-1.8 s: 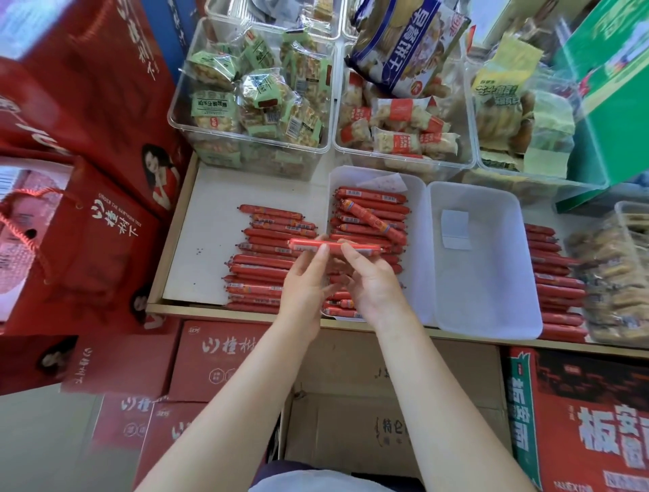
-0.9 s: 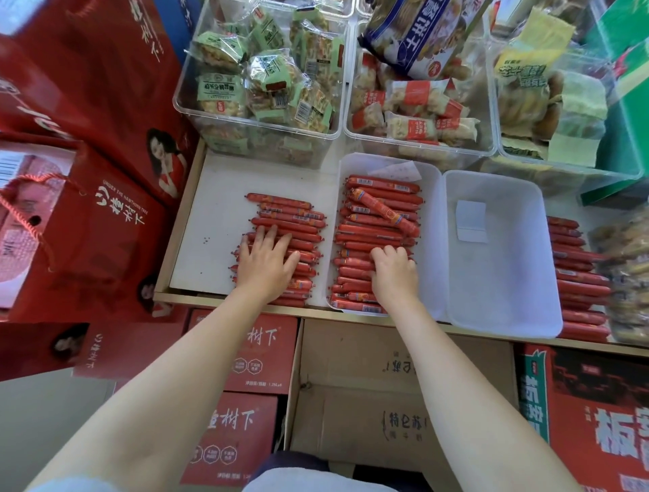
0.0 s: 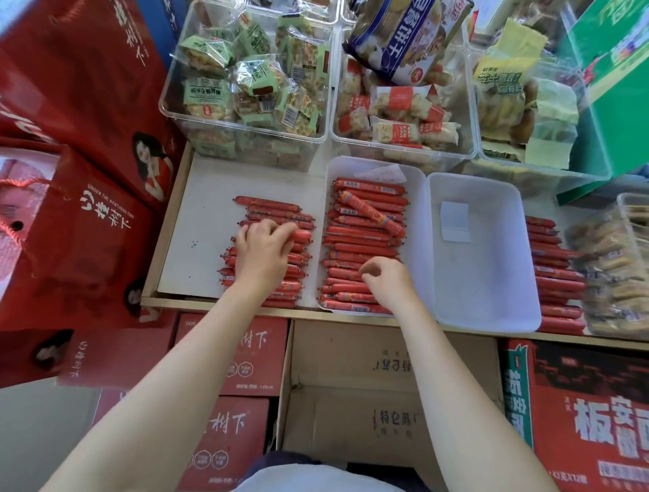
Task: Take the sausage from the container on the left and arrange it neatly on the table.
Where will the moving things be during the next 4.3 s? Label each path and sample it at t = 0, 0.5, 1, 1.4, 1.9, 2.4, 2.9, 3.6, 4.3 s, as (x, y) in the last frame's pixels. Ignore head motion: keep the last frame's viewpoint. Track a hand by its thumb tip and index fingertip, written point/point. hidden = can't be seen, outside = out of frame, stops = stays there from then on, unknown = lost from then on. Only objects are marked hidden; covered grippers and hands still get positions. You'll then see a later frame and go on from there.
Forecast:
red sausage stick: (282, 234) (271, 251) hidden hidden hidden hidden hidden hidden hidden
red sausage stick: (359, 276) (360, 278) (348, 233) (272, 219) (272, 251) hidden hidden hidden hidden
red sausage stick: hidden hidden hidden (355, 275) (358, 285) (361, 243) (277, 216) (269, 251) (271, 248)
red sausage stick: hidden hidden hidden hidden hidden hidden (360, 276) (359, 277) (380, 256)
left hand: (288, 236)/(295, 225) (302, 260)/(293, 226) (329, 255)/(324, 240) (277, 216)/(284, 208) (292, 263)/(280, 229) (289, 256)/(281, 236) (284, 224)/(288, 224) (297, 267)/(290, 235) (305, 268)/(304, 252)
right hand: (367, 274)/(359, 272) (359, 292)/(362, 281) (360, 235)/(360, 230) (362, 262)/(354, 259) (357, 301)/(353, 292) (382, 242)/(386, 238) (373, 255)/(369, 247) (358, 283)/(358, 265) (378, 251)/(378, 246)

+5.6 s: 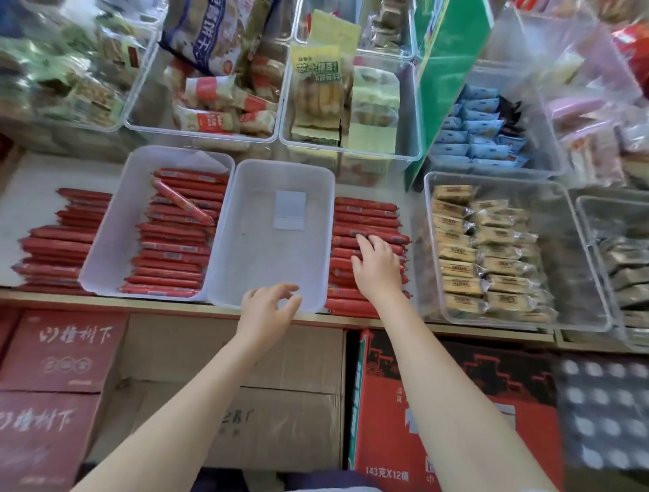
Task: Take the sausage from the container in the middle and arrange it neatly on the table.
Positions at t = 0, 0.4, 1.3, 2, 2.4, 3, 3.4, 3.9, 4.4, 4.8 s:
red sausage stick: (184, 201) (184, 201) (172, 233) (365, 266) hidden hidden hidden hidden hidden hidden
red sausage stick: hidden hidden hidden hidden hidden (56, 280) (44, 277) outside outside outside
left hand: (294, 291)/(297, 284) (143, 278)/(126, 257) (134, 287)/(123, 260) (275, 306)/(274, 279) (210, 298)/(197, 265) (106, 291)/(93, 261) (104, 289)/(89, 259) (72, 250)/(85, 247) (48, 249)/(67, 236) (81, 268)/(72, 237)
right hand: (357, 253)/(362, 233) (228, 243)/(225, 234) (186, 218)/(186, 226) (356, 284)/(354, 271) (312, 261)/(308, 252) (180, 283)/(185, 285) (170, 288)/(179, 289) (118, 251)/(106, 248) (162, 263)/(161, 262) (168, 273)/(174, 268)

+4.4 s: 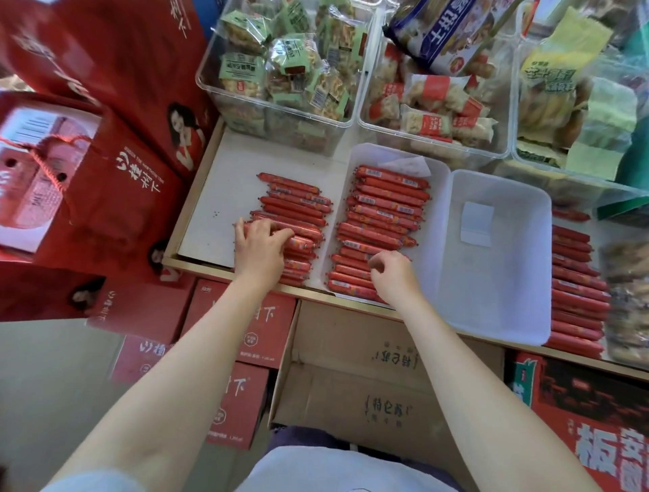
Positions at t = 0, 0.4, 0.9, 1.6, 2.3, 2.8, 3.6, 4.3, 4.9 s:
red sausage stick: (283, 238) (321, 173) stops
red sausage stick: hidden hidden (362, 276) (365, 273) (329, 257) (270, 233) hidden hidden hidden
red sausage stick: hidden hidden hidden hidden hidden (369, 260) (373, 239) (279, 233) (277, 236)
left hand: (277, 241)/(289, 229) (303, 263)/(292, 230) (311, 259)/(305, 227) (360, 298)/(322, 244) (336, 240)/(336, 236) (299, 238)/(288, 224) (346, 261)/(329, 240) (305, 258)/(309, 237) (279, 260)/(298, 239)
right hand: (376, 269)/(368, 266) (370, 277)/(371, 271) (374, 274)/(372, 268) (373, 268)/(388, 265) (352, 263)/(345, 263) (392, 246)/(388, 247) (382, 259)/(377, 254) (389, 275)/(383, 262) (378, 276)/(373, 269)

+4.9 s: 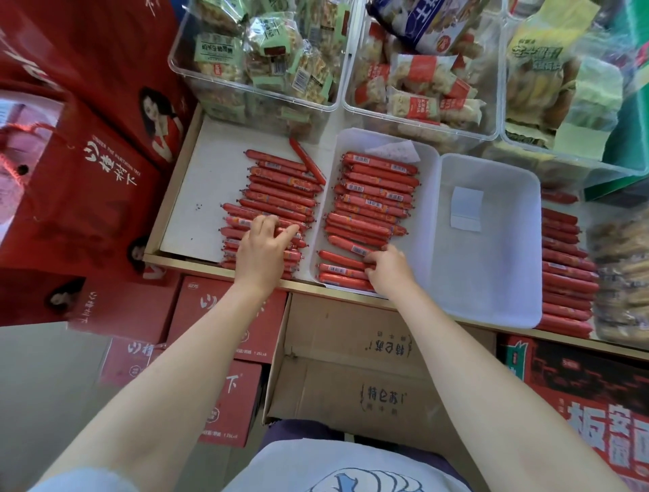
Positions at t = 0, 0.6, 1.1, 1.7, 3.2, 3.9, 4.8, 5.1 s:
red sausage stick: (350, 263) (353, 230) (277, 212) (267, 219) hidden hidden hidden hidden
red sausage stick: (351, 273) (351, 273) (350, 273) (354, 246) (276, 214) hidden hidden hidden
red sausage stick: (355, 249) (355, 249) (355, 249) (355, 249) (360, 248) (580, 294) (619, 291) hidden
left hand: (267, 252)/(286, 229) (298, 237)/(299, 230) (284, 217)/(292, 203) (297, 245)/(292, 213) (300, 224)/(287, 203) (541, 287)/(527, 278) (457, 309)/(443, 283) (348, 321)/(335, 282)
right hand: (369, 265)/(364, 259) (360, 245)/(360, 242) (362, 268)/(358, 267) (363, 251)/(357, 252) (364, 250)/(368, 258) (610, 295)/(613, 293) (586, 287)/(588, 283) (395, 269)/(385, 266)

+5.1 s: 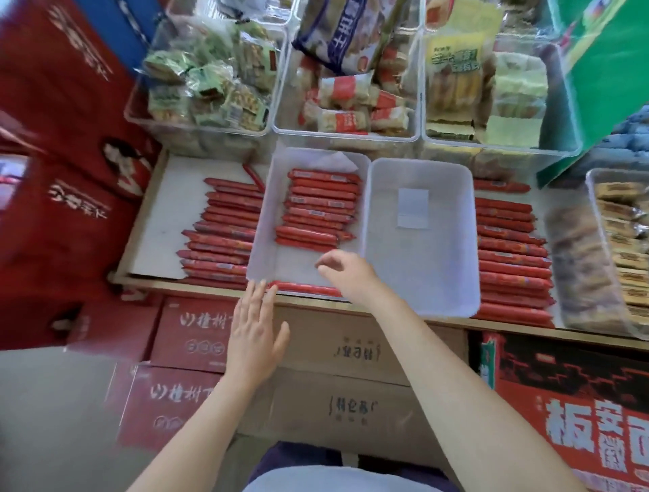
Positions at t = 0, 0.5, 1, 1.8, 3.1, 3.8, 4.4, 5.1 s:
red sausage stick: (305, 289) (304, 289) (330, 243) (523, 239) hidden hidden hidden hidden
red sausage stick: hidden hidden hidden (327, 240) (297, 237) (235, 232) (212, 232) hidden
red sausage stick: hidden hidden hidden hidden hidden hidden (301, 247) (280, 213)
left hand: (284, 322)/(272, 287) (272, 329)/(267, 283) (308, 269)/(318, 267) (442, 313)/(430, 312) (287, 284)/(249, 247) (246, 236)/(250, 229) (240, 239)/(235, 218) (235, 232)/(239, 224)
right hand: (322, 269)/(314, 268) (295, 287)/(305, 285) (339, 238)/(322, 231) (517, 239)/(509, 219) (320, 244)/(317, 235) (270, 233)/(255, 258) (316, 253)/(319, 248) (303, 218)/(292, 220)

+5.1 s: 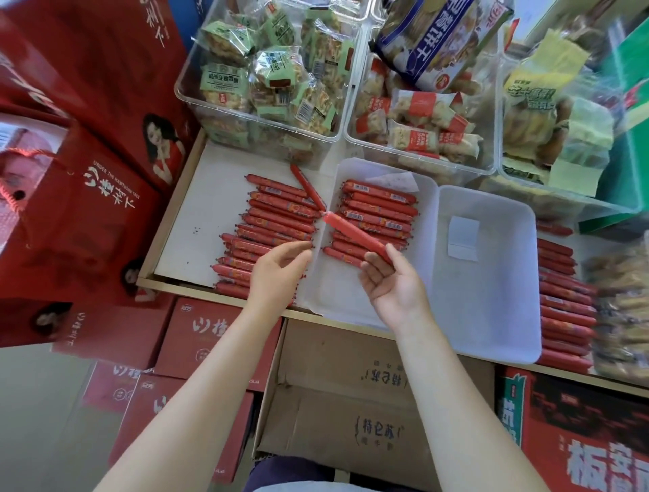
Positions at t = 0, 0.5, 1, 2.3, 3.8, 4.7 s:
red sausage stick: (360, 237) (284, 210) (276, 232) hidden hidden hidden
red sausage stick: (351, 260) (351, 260) (354, 266) (288, 224) hidden hidden
red sausage stick: hidden (359, 254) (359, 254) (362, 254) (506, 303) (561, 262)
left hand: (307, 252)/(309, 242) (284, 213)/(295, 197) (299, 249)/(284, 221) (291, 227)/(302, 211) (460, 287)/(459, 282) (518, 348)/(496, 321)
right hand: (384, 246)/(376, 248) (373, 263)/(369, 258) (380, 284)/(382, 267) (382, 261)/(379, 249) (529, 282)/(494, 289) (556, 272)/(556, 251)

